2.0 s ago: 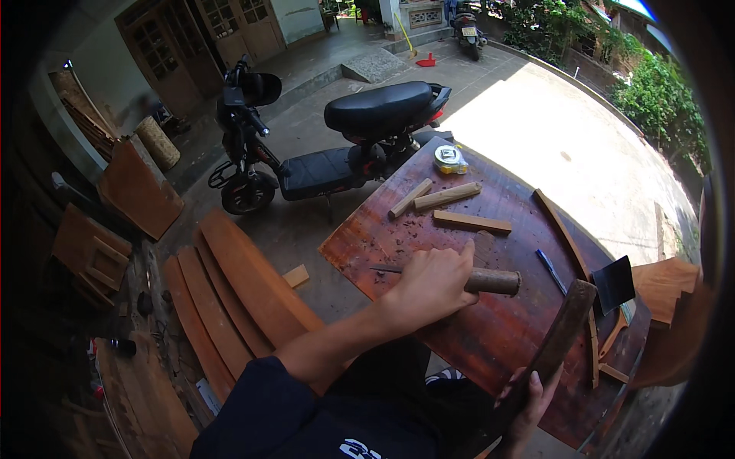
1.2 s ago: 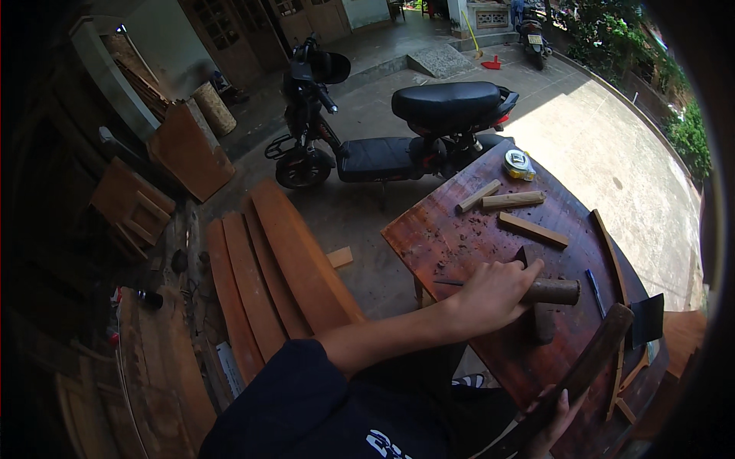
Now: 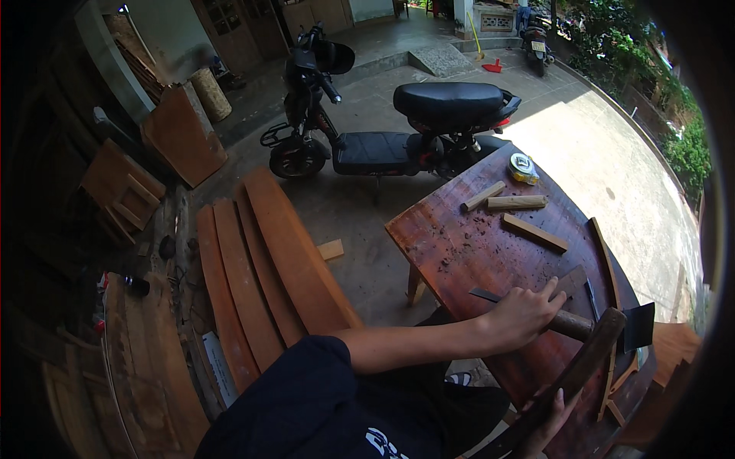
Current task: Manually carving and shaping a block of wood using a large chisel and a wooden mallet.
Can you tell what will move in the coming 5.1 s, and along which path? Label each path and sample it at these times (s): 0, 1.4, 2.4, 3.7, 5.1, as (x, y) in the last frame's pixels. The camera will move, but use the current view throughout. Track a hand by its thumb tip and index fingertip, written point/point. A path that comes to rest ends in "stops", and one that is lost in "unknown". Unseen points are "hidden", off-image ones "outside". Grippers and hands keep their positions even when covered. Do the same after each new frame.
large chisel with wooden handle: (537, 314) (492, 286) (495, 350) (581, 270) (583, 269)
long dark wooden mallet: (567, 388) (553, 398) (555, 399) (557, 400) hidden
reddish-brown wood block: (556, 294) (542, 287) stops
left hand: (539, 321)/(559, 290) (504, 295)/(517, 266) (506, 360)/(534, 315) (601, 278)/(598, 259) (604, 280)/(598, 257)

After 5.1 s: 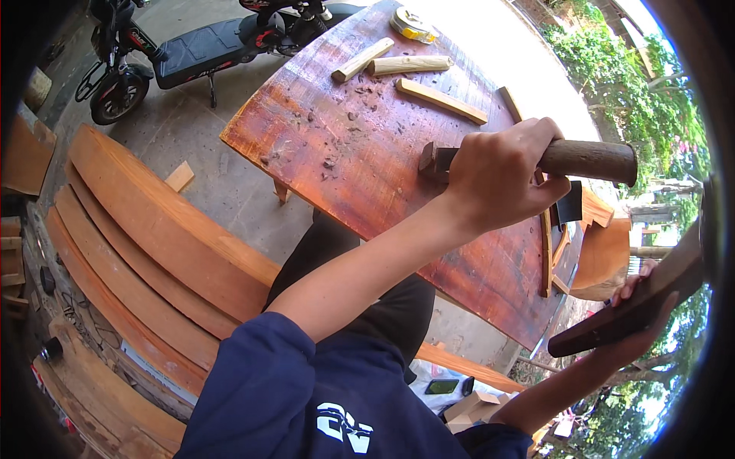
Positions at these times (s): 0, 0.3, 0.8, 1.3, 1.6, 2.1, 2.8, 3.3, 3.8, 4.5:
large chisel with wooden handle: (535, 158) (535, 155) (541, 161) (541, 158) (550, 178) (551, 169) (546, 168) (544, 174) (543, 182) (532, 199)
long dark wooden mallet: (645, 301) (637, 287) (636, 327) (622, 285) (627, 329) (618, 323) (588, 305) (606, 326) (601, 329) (564, 329)
reddish-brown wood block: (465, 172) (465, 172) (465, 172) (482, 190) (481, 200) stops
left hand: (564, 176)/(556, 149) (567, 174)/(558, 143) (569, 182)/(560, 156) (567, 175)/(559, 150) (573, 200)/(566, 173) (577, 192)/(568, 166) (570, 188)/(559, 166) (568, 192)/(559, 173) (563, 205)/(556, 183) (547, 219)/(550, 200)
right hand: (674, 293)/(656, 267) (650, 292)/(634, 270) (674, 323)/(651, 290) (629, 303)/(609, 281) (670, 332)/(648, 296) (648, 331)/(625, 298) (599, 326)/(592, 301) (625, 335)/(605, 303) (621, 336)/(599, 309) (583, 336)/(563, 316)

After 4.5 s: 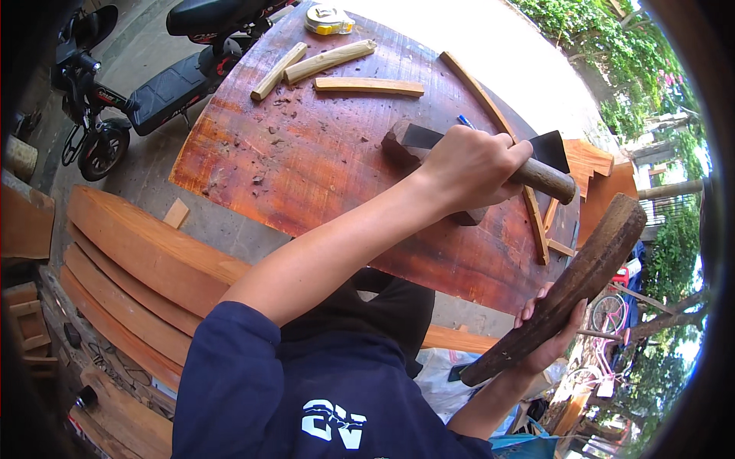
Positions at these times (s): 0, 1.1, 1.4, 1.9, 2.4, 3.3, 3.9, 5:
large chisel with wooden handle: (494, 162) (485, 185) (487, 184) (478, 191) (562, 232) (530, 183) (491, 145) (497, 139)
long dark wooden mallet: (565, 298) (544, 300) (550, 317) (536, 320) (541, 333) (574, 286) (555, 310) (528, 308)
reddish-brown wood block: (432, 174) (429, 163) (428, 162) (433, 159) (510, 276) (543, 241) (512, 228) (495, 220)
left hand: (518, 180)/(515, 159) (512, 209)/(509, 180) (512, 209)/(506, 179) (494, 218)/(493, 190) (584, 250)/(566, 235) (560, 214)/(555, 181) (554, 196)/(535, 180) (549, 209)/(526, 185)
right hand: (589, 303)/(561, 284) (560, 307)/(536, 290) (560, 328)/(540, 305) (549, 331)/(528, 310) (559, 335)/(535, 316) (585, 316)/(561, 266) (591, 301)/(564, 262) (550, 313)/(543, 267)

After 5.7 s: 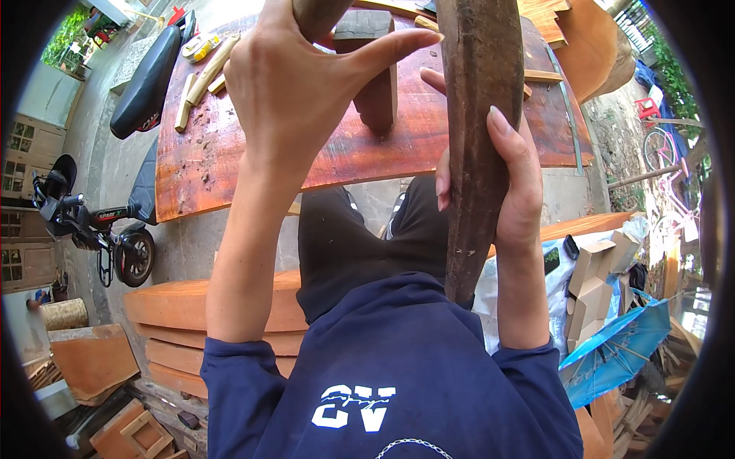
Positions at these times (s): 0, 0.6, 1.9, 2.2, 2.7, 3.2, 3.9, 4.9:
large chisel with wooden handle: (316, 21) (281, 37) (227, 122) stops
long dark wooden mallet: (482, 126) (473, 121) (444, 81) stops
reddish-brown wood block: (372, 75) (363, 77) (351, 85) (329, 84) stops
left hand: (421, 37)/(329, 22) (370, 46)/(314, 27) (253, 132)/(231, 121) (356, 357)/(329, 335) (338, 341)/(334, 345) (338, 338)/(331, 340) (366, 347)/(356, 352) (375, 327)/(363, 314)
right hand: (500, 110)/(468, 72) (476, 119)/(471, 84) (348, 131)/(356, 77) (437, 357)/(459, 349) (454, 328)/(474, 328) (434, 317)/(447, 310) (438, 339)/(453, 334) (433, 237)/(450, 239)

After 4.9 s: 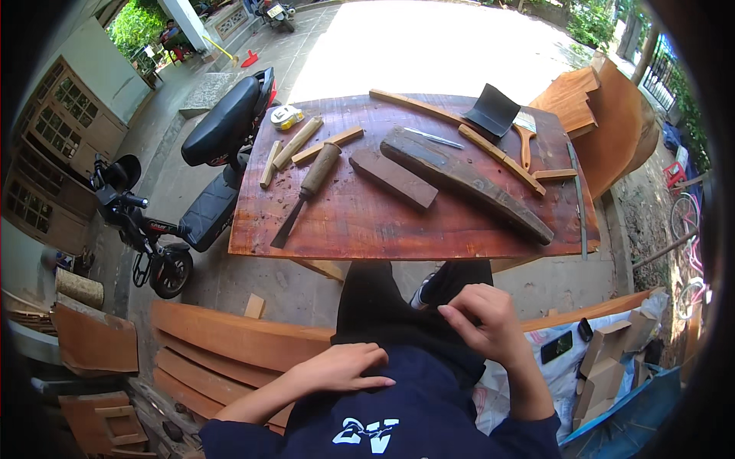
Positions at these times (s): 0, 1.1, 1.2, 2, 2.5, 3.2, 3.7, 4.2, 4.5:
large chisel with wooden handle: (305, 194) (305, 194) (305, 194) (446, 198) (489, 174) (454, 185) (453, 201) (499, 177) (434, 193)
reddish-brown wood block: (394, 179) (394, 179) (394, 179) (394, 179) (395, 207) (354, 199) stops
left hand: (393, 376)/(384, 365) (325, 200)/(303, 173) (326, 199)/(304, 172) (432, 220)/(442, 195) (420, 253)/(420, 209) (434, 240)/(423, 194) (489, 207)/(484, 172) (475, 220)/(469, 175) (478, 199)/(471, 166)
right hand: (451, 306)/(463, 309) (413, 255)/(430, 233) (416, 254)/(431, 232) (472, 192)/(461, 180) (534, 173)/(521, 153) (490, 188)/(491, 158) (539, 207)/(530, 181) (579, 213)/(575, 181) (520, 246)/(517, 204)

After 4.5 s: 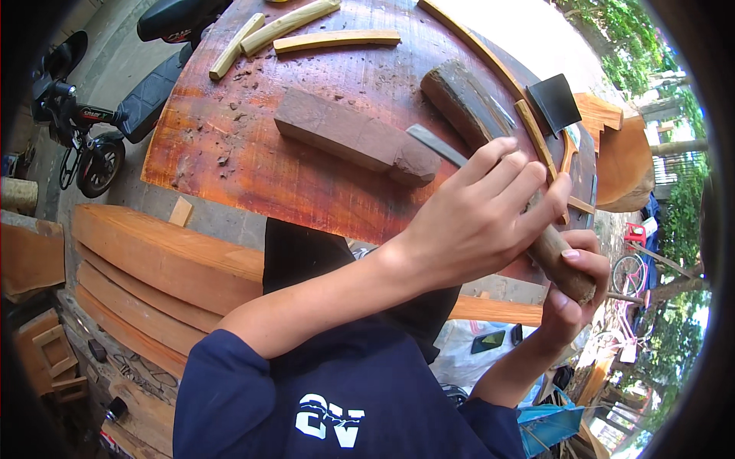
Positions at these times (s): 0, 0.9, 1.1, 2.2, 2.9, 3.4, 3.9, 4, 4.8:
large chisel with wooden handle: (513, 203) (502, 189) (503, 194) (512, 166) (246, 204) (252, 20) (265, 70) (263, 75) (249, 88)
left hand: (536, 218)/(557, 179) (544, 260)/(538, 207) (545, 265)/(532, 209) (606, 160)/(532, 179) (285, 148)/(294, 114) unknown
right hand: (559, 305)/(573, 249) (586, 262)/(562, 253) (598, 266)/(564, 250) (509, 221)/(542, 198) (511, 211)/(546, 184) stops

